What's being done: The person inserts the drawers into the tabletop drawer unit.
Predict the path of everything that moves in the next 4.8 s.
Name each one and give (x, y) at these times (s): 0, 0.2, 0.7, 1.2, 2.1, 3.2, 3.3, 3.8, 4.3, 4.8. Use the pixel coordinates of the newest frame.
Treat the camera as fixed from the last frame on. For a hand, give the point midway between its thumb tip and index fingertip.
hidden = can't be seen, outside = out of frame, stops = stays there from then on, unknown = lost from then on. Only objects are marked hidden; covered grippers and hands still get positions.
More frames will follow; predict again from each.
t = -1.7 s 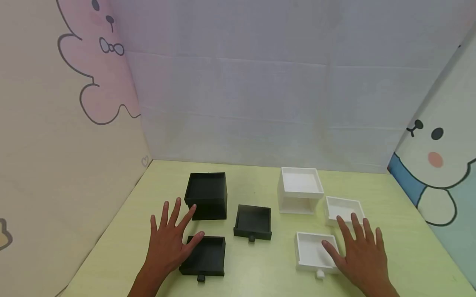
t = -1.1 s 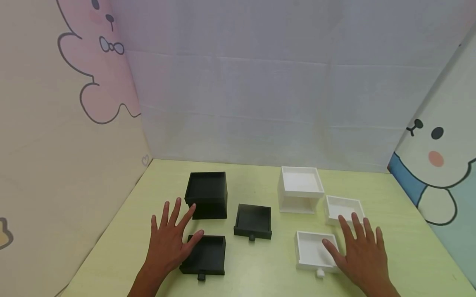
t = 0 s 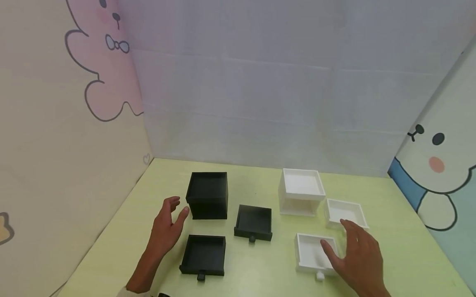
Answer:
left hand: (183, 204) (185, 199) (187, 194) (186, 192) (189, 187) stops
right hand: (333, 233) (332, 232) (322, 231) (298, 235) (250, 255) (223, 274) (221, 275) (217, 277) (203, 290) (201, 282)

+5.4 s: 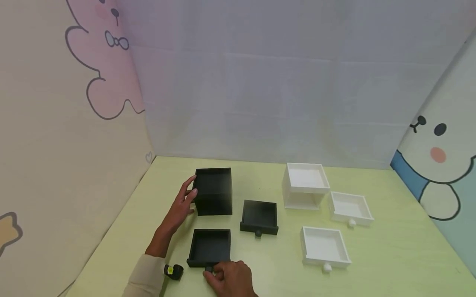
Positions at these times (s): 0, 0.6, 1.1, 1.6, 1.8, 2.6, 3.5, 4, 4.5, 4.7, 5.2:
black drawer with knob: (210, 248) (210, 245) (211, 241) (213, 237) (213, 237) (215, 237) (217, 233) (216, 234) (215, 233) (215, 232) (216, 229)
right hand: (206, 274) (206, 270) (209, 261) (209, 256) (209, 256) (213, 256) (219, 249) (217, 251) (215, 250) stops

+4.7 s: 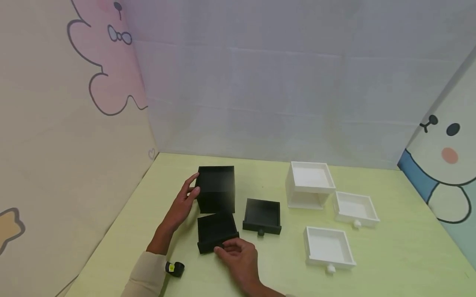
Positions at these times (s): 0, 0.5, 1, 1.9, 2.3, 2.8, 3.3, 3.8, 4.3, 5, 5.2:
black drawer with knob: (217, 231) (218, 228) (216, 225) (216, 219) stops
right hand: (217, 248) (216, 246) (213, 243) (212, 237) (212, 234) stops

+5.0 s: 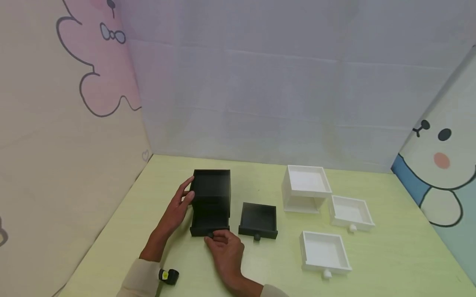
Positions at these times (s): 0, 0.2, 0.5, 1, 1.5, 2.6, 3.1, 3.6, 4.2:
right hand: (206, 236) (206, 236) (207, 235) (206, 235) (207, 233) (206, 230) (207, 229) stops

